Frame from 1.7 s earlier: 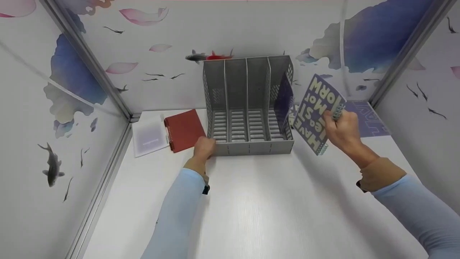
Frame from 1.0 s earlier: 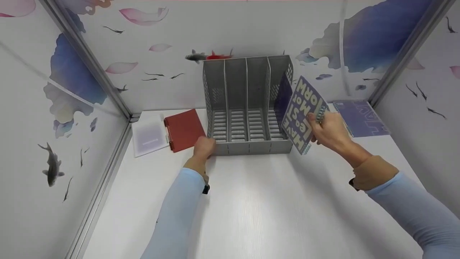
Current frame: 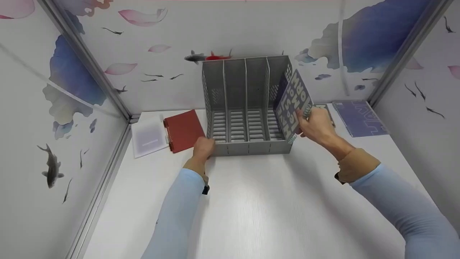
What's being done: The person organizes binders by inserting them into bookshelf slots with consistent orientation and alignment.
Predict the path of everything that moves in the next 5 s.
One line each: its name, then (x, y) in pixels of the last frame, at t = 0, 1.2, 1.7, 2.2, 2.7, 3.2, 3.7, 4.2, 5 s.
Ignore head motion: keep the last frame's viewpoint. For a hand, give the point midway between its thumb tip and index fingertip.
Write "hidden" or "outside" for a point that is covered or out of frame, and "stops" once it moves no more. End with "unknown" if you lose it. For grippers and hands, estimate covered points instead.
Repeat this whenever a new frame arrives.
right hand: (298, 115) (294, 115) (292, 116) (292, 119) (293, 123) (293, 124) (293, 127) (292, 124) (292, 121)

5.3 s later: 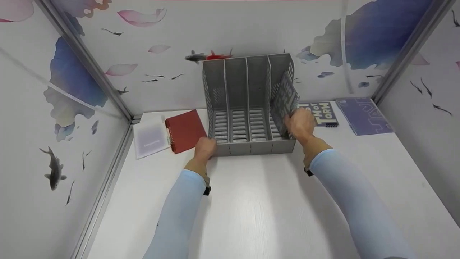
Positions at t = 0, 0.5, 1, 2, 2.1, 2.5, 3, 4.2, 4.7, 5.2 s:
right hand: (293, 119) (293, 117) (293, 117) (302, 115) (304, 115) (307, 119) (303, 123) (301, 129) stops

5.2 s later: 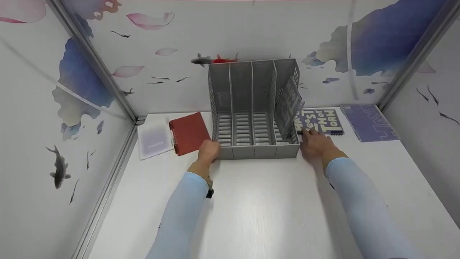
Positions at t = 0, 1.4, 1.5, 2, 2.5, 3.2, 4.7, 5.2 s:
purple lettered notebook with black spiral: (318, 120) (320, 131) (321, 131) (323, 135) (326, 139) (326, 140) (319, 134) (328, 128)
right hand: (304, 137) (307, 142) (307, 142) (308, 145) (309, 151) (317, 153) (325, 139) (333, 129)

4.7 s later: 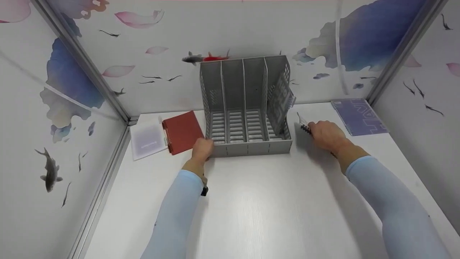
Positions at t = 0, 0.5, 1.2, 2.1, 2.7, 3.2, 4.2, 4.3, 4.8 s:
purple lettered notebook with black spiral: (310, 129) (319, 123) (325, 122) (321, 128) (314, 132) (300, 128) (281, 109) (279, 108) (272, 106)
right hand: (316, 134) (324, 123) (332, 122) (326, 122) (322, 125) (310, 122) (292, 118) (290, 118) (282, 115)

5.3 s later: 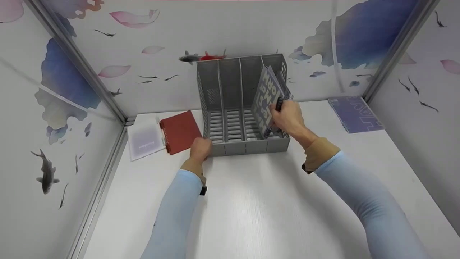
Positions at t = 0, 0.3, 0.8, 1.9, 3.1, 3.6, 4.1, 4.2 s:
right hand: (276, 113) (276, 112) (272, 114) (265, 123) (267, 117) (266, 114) stops

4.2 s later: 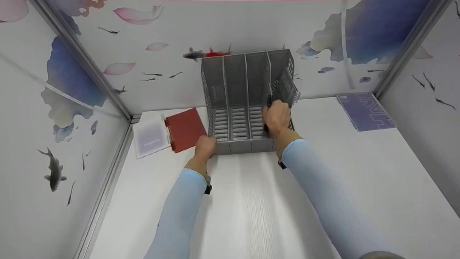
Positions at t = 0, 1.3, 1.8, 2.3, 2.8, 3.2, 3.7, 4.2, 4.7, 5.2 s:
right hand: (271, 110) (270, 112) (272, 117) (276, 119) (285, 118) (296, 117) (308, 118) (325, 122) (338, 126) (350, 128)

